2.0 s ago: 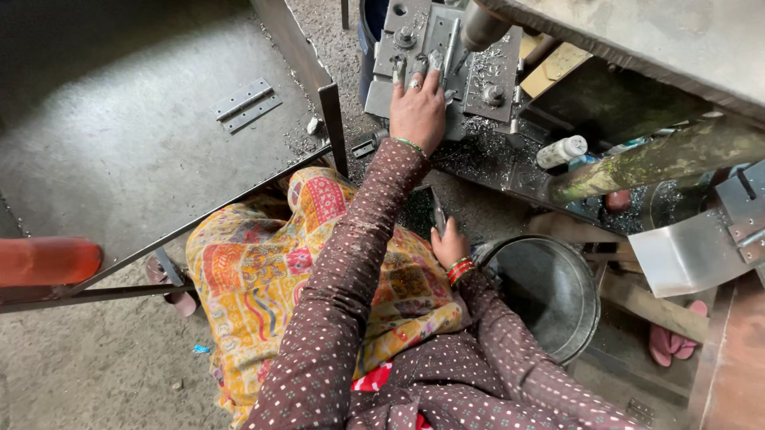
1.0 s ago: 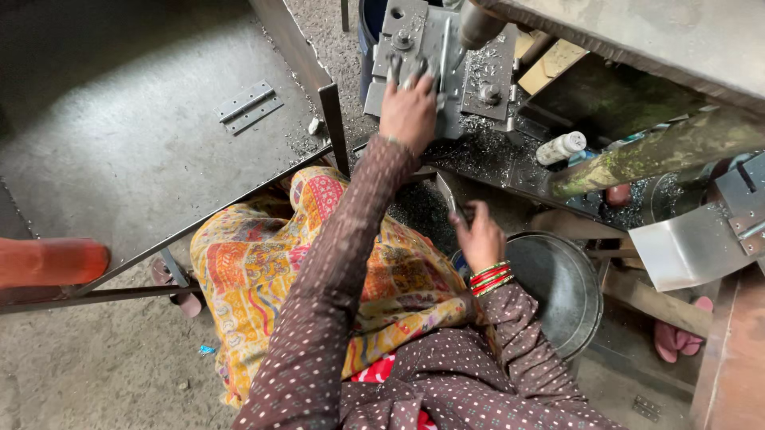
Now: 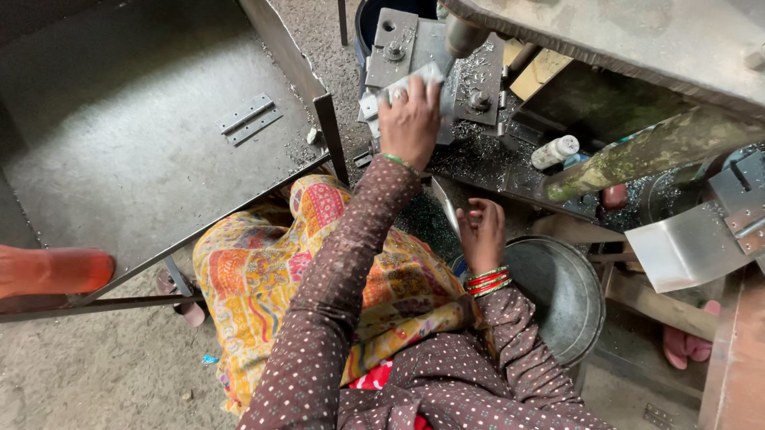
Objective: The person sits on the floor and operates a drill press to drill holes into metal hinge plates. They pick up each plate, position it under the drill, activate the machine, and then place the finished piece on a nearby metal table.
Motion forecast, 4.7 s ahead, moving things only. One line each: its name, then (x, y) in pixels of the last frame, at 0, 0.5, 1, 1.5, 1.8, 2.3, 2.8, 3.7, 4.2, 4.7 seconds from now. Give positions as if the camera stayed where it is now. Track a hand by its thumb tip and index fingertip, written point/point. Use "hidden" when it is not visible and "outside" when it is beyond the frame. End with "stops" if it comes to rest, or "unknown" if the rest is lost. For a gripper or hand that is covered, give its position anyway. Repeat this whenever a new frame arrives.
steel hinge plate: (402, 92) (431, 101) (433, 94) (429, 98) (432, 98) (432, 75) (436, 67) (435, 52) stops
steel hinge plate: (251, 121) (251, 121) (251, 121) (251, 121) (251, 121) (251, 121) (251, 121) (251, 121) (239, 124) (238, 165)
metal drill press lever handle: (449, 211) (448, 205) (439, 212) (435, 219) (440, 219) (436, 216) (435, 223) (438, 225) (457, 220) (459, 216)
left hand: (440, 110)/(430, 80) (429, 139)/(422, 117) (425, 133)/(421, 115) (421, 131)/(418, 123) (420, 139)/(418, 127) (422, 119)/(419, 105) (430, 105)/(424, 94) (424, 90)/(422, 87) (261, 124)/(253, 99) (255, 175)/(248, 159)
right hand: (459, 212)/(473, 203) (458, 212)/(472, 202) (429, 229)/(446, 226) (431, 232)/(446, 222) (434, 234)/(452, 224) (425, 232)/(441, 226) (430, 236)/(446, 230) (430, 236)/(446, 225) (446, 237)/(461, 231) (447, 236)/(460, 228)

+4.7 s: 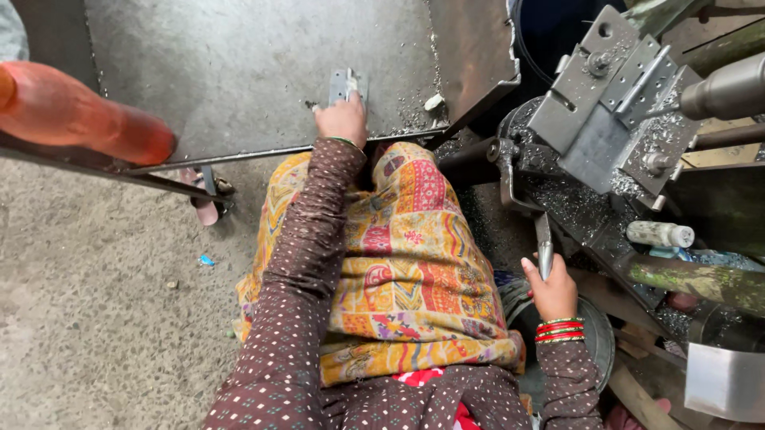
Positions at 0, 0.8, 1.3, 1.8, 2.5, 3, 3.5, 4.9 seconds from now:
steel hinge plate: (348, 93) (348, 107) (524, 143) (648, 170) (632, 147) (645, 117) (637, 127) (660, 95)
metal drill press lever handle: (544, 246) (542, 239) (530, 236) (529, 235) (507, 236) (519, 233) (504, 239) (499, 243)
left hand: (351, 107)/(349, 86) (345, 84)/(344, 70) (467, 121)/(464, 98) (564, 189)/(578, 155) (562, 167)/(570, 147) (581, 138)/(588, 120) (575, 149)/(576, 132) (585, 124)/(582, 118)
right hand: (523, 260)/(536, 257) (522, 256)/(535, 254) (514, 253)/(532, 252) (510, 253)/(529, 252) (497, 250)/(520, 243) (503, 250)/(514, 251) (495, 255)/(515, 250) (487, 252)/(506, 248)

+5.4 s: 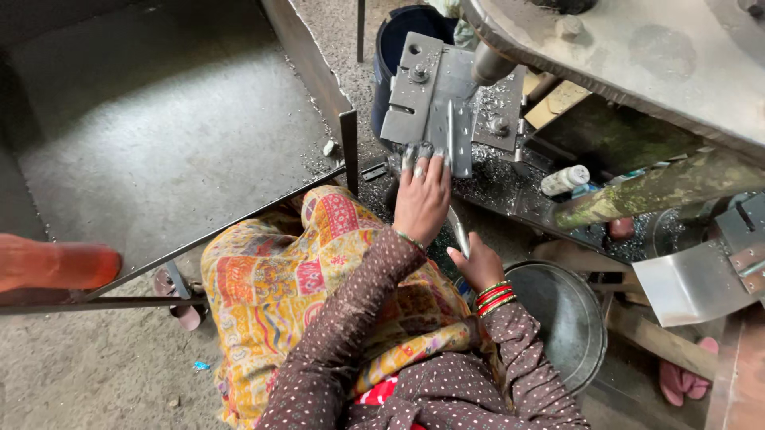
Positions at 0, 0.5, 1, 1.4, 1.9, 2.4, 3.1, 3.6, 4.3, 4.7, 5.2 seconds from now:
steel hinge plate: (449, 137) (436, 126) (422, 126) (456, 100) (451, 115) (448, 123) (450, 97) (453, 96) (463, 82) stops
metal drill press lever handle: (459, 233) (436, 236) (456, 227) (459, 211) (456, 223) (451, 233) (450, 229) (448, 228) (452, 230) (462, 217) (452, 226)
left hand: (438, 179)/(440, 159) (445, 146)/(448, 133) (442, 154)/(408, 117) (456, 146)/(448, 126) (442, 149)/(439, 132) (432, 160)/(434, 140) (438, 131)/(439, 114) (440, 129)/(441, 116) (450, 118)/(449, 109) (447, 120)/(447, 115) (443, 122)/(445, 110)
right hand: (449, 249)/(467, 245) (431, 253)/(448, 250) (448, 249)/(468, 238) (449, 238)/(465, 233) (449, 243)/(464, 241) (443, 251)/(458, 244) (443, 246)/(452, 243) (442, 244)/(455, 242) (447, 244)/(456, 244) (453, 243)/(469, 243) (444, 244)/(456, 242)

